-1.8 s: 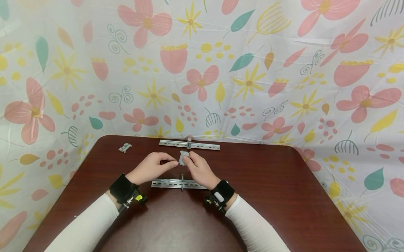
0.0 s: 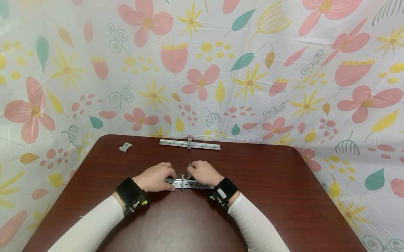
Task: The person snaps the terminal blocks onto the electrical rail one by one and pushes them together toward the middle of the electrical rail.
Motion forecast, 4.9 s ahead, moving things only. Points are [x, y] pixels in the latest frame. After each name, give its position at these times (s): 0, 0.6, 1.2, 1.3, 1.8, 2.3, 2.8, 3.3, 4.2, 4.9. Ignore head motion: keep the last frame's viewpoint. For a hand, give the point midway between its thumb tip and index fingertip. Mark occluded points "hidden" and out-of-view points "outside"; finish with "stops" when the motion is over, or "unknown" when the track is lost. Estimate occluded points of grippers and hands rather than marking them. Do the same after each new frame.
gray terminal block: [189, 173] [189, 178] [189, 182] [188, 182] hidden hidden hidden hidden hidden hidden
left hand: [181, 185] [182, 185] [181, 186] [181, 185] [181, 186] [181, 186] [181, 186] [181, 185] [177, 177] [139, 147]
right hand: [198, 171] [196, 176] [195, 182] [195, 182] [195, 184] stops

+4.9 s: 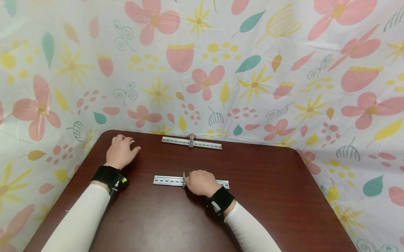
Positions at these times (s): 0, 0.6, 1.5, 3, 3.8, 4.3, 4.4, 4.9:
gray terminal block: [128, 144] [128, 144] [130, 146] [158, 147] [179, 157] [184, 162] stops
left hand: [142, 144] [133, 147] [133, 152] [162, 151] [182, 160] [188, 166] stops
right hand: [196, 184] [196, 184] [196, 184] [197, 181] [197, 164] stops

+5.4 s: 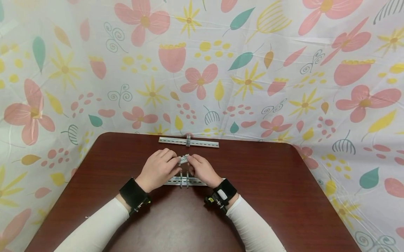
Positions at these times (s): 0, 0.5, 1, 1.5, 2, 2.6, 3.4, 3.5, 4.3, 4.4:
gray terminal block: [184, 160] [182, 159] [182, 155] [185, 154] [186, 156] [189, 156] [192, 161] [192, 163] [194, 174] [193, 175]
left hand: [186, 164] [184, 161] [185, 158] [186, 158] [189, 162] [184, 168] [180, 182] stops
right hand: [195, 161] [194, 160] [194, 159] [193, 158] [193, 158] [199, 158] [200, 162] [200, 163] [199, 171] [199, 173]

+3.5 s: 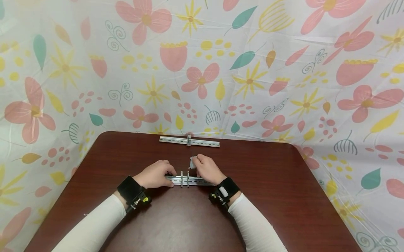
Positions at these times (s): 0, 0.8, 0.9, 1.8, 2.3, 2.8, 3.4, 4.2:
gray terminal block: [193, 162] [194, 174] [194, 174] [193, 179] stops
right hand: [200, 162] [200, 171] [199, 173] [199, 179] stops

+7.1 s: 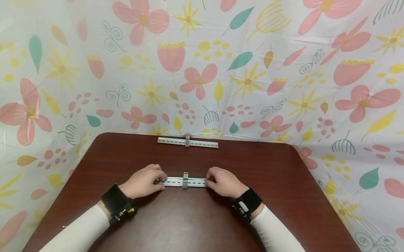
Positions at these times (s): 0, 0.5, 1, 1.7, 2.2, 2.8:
slotted metal DIN rail: [187, 183] [187, 182] [187, 181] [186, 167] [187, 157] [187, 153]
gray terminal block: [184, 180] [184, 181] [184, 180] [183, 164] [184, 155] [185, 151]
gray terminal block: [186, 180] [185, 181] [185, 180] [184, 164] [186, 155] [187, 151]
gray terminal block: [187, 180] [187, 181] [187, 180] [186, 164] [187, 155] [188, 151]
left hand: [172, 184] [161, 183] [161, 182] [164, 165] [166, 155] [168, 151]
right hand: [212, 182] [223, 182] [224, 184] [221, 171] [220, 161] [220, 155]

